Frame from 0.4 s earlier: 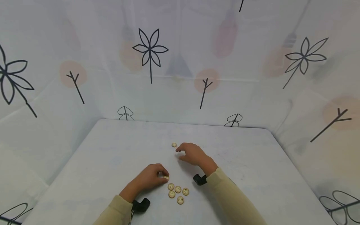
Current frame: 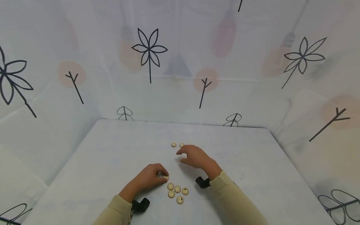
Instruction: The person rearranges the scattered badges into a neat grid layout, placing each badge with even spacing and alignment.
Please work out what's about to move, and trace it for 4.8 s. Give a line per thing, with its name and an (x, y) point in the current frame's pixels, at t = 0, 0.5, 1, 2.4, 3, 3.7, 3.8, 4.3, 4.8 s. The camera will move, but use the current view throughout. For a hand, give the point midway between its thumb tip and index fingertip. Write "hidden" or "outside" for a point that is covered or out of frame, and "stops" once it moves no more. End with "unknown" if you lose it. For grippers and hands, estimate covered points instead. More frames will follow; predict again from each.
round cream badge: (185, 191) (185, 191) (185, 191) (185, 191) (184, 190) (185, 190) (184, 190) (184, 186) (182, 179)
right hand: (184, 158) (186, 163) (189, 169) (189, 190) (189, 193) (189, 193) (189, 193) (188, 189) (187, 181)

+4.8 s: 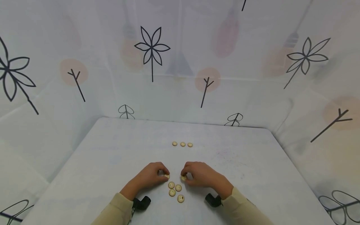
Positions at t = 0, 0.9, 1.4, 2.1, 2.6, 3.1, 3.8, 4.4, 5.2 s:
round cream badge: (183, 178) (178, 164) (177, 157) (175, 153) stops
right hand: (188, 180) (183, 166) (182, 159) (180, 154) (180, 152) (179, 152) (179, 151) (181, 151) (183, 158)

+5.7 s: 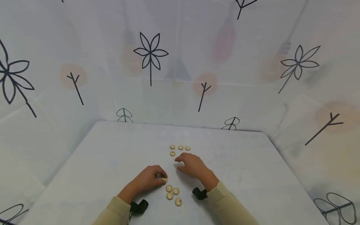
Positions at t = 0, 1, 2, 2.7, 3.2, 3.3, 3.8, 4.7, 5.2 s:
round cream badge: (176, 191) (176, 191) (175, 191) (175, 190) (175, 188) (175, 187) (175, 182) (176, 172) (176, 166)
right hand: (181, 166) (181, 183) (179, 194) (179, 194) (179, 190) (179, 189) (179, 184) (180, 173) (181, 167)

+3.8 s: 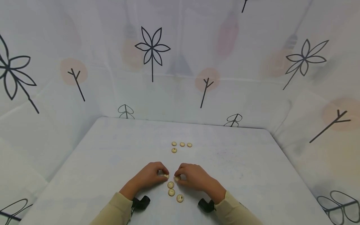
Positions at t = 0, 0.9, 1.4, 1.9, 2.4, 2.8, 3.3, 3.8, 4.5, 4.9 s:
round cream badge: (177, 179) (177, 169) (178, 163) (179, 158) (180, 156) (181, 153) stops
right hand: (181, 181) (182, 170) (183, 164) (183, 160) (184, 156) (185, 154) stops

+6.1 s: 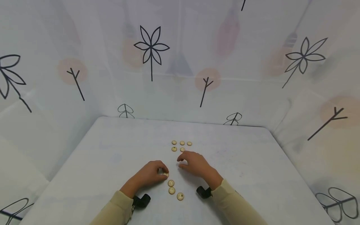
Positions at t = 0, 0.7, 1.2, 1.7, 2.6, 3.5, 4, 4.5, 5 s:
round cream badge: (171, 183) (171, 183) (171, 183) (171, 183) (170, 183) (171, 183) (172, 181) (176, 174) (179, 168)
right hand: (183, 165) (178, 175) (175, 180) (173, 184) (173, 187) (175, 186) (178, 183) (181, 175) (183, 170)

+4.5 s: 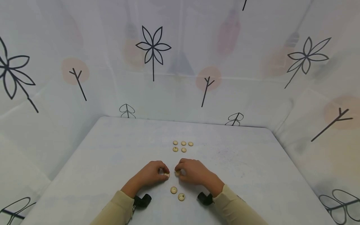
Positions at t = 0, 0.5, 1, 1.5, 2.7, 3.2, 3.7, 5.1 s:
round cream badge: (177, 174) (180, 167) (183, 163) (186, 159) (190, 152) stops
right hand: (183, 175) (185, 169) (187, 165) (190, 161) (194, 153) (195, 151) (196, 151) (195, 155)

